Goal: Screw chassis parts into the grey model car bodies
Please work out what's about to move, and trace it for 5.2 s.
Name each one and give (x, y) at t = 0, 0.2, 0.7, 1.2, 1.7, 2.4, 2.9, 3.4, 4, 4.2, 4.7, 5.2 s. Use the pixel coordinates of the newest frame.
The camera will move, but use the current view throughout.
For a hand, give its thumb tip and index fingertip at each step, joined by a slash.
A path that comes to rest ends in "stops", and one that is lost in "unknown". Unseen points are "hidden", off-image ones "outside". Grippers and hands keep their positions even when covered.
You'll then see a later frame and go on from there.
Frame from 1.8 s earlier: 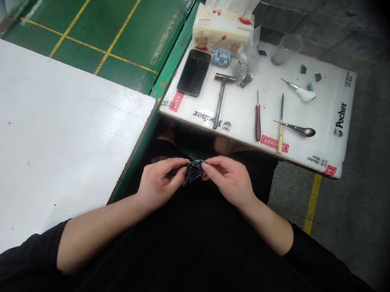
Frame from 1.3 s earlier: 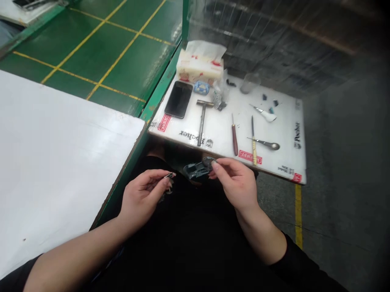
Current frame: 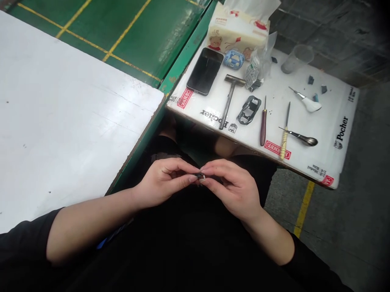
left hand: (198, 179)/(200, 174) (197, 178)/(201, 174) (198, 179)/(200, 174) (200, 177)/(198, 169) (198, 172)/(195, 170) (195, 179)/(199, 168) (196, 177)/(199, 171) (195, 176)/(199, 171) (194, 174)/(197, 172) (193, 174)/(195, 172) (194, 169)/(193, 173) (194, 167)/(192, 173)

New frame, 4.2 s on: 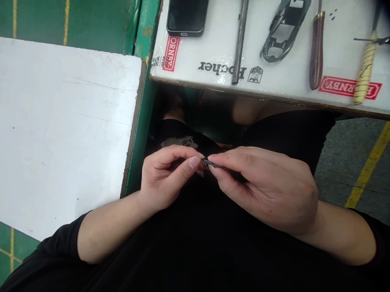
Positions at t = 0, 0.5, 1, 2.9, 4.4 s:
left hand: (200, 162)/(203, 158) (200, 155)/(201, 160) (200, 152)/(201, 160) (265, 112)/(218, 135) unknown
right hand: (214, 168)/(202, 171) (210, 162)/(206, 163) (209, 161)/(206, 159) unknown

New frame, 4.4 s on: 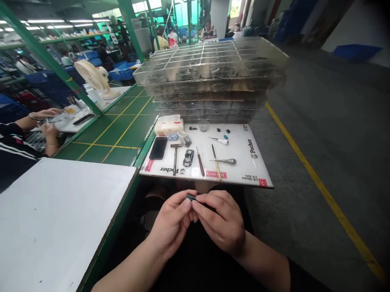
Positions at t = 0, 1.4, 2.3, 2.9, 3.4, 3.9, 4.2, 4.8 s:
small black chassis part: (191, 197) (172, 190) (170, 191) (169, 199) (170, 197) (181, 195) hidden hidden
red-handled chisel tool: (200, 162) (195, 191) (194, 193) (196, 201) (196, 202) (215, 196) (206, 181) hidden
left hand: (193, 198)/(195, 192) (171, 194)/(169, 187) (173, 197)/(165, 191) (175, 212)/(167, 199) (177, 207)/(169, 198) (183, 202)/(180, 200) (192, 197)/(194, 198) (203, 166)/(204, 168)
right hand: (203, 208)/(193, 205) (200, 192)/(192, 186) (200, 195)/(189, 190) (200, 202)/(187, 194) (199, 203)/(188, 202) (197, 203)/(196, 201) (191, 191)/(195, 195) unknown

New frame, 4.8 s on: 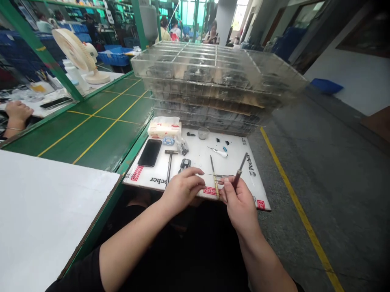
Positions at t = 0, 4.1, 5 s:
red-handled chisel tool: hidden (193, 177) (207, 173)
left hand: (202, 183)/(203, 186) (89, 265)/(85, 262) (192, 182)/(185, 175)

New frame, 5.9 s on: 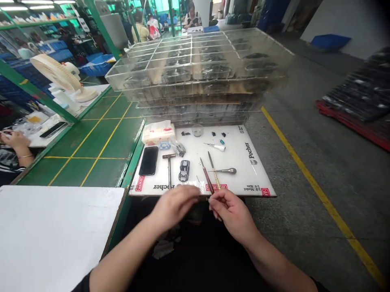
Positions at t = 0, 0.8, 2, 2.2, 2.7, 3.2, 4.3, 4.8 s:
grey model car body: (184, 170) (179, 181) (161, 246) (161, 246) (159, 245) (161, 244) (177, 262) (170, 285)
small black chassis part: (200, 203) (221, 210) (167, 259) (167, 259) (165, 256) (166, 257) hidden hidden
left hand: (192, 197)/(200, 191) (181, 186)/(179, 166) (159, 261)/(145, 235) (161, 267)/(145, 237) (159, 266)/(144, 237) (165, 266)/(146, 240) (182, 266)/(177, 232) (165, 279)/(179, 256)
right hand: (208, 198)/(211, 203) (221, 214)/(221, 208) (175, 261)/(166, 267) (176, 260)/(168, 262) (173, 260)/(166, 262) (171, 254)/(168, 258) (177, 260)/(184, 266) (171, 254)/(166, 246)

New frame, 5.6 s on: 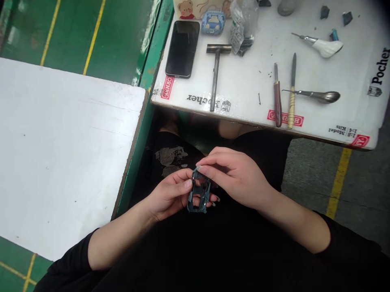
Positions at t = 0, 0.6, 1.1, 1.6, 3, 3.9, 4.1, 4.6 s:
left hand: (195, 180)/(203, 182) (207, 197)/(200, 186) (203, 188)/(203, 185) (206, 195)/(202, 188) (206, 197)/(197, 183) (198, 195)/(215, 185) (200, 194)/(216, 184) (197, 179)/(206, 176)
right hand: (200, 166)/(196, 170) (198, 181)/(202, 188) (203, 179)/(209, 187) (200, 191)/(211, 191) (202, 183)/(205, 191) (210, 174)/(200, 171) (212, 173)/(202, 170) (287, 123)/(282, 121)

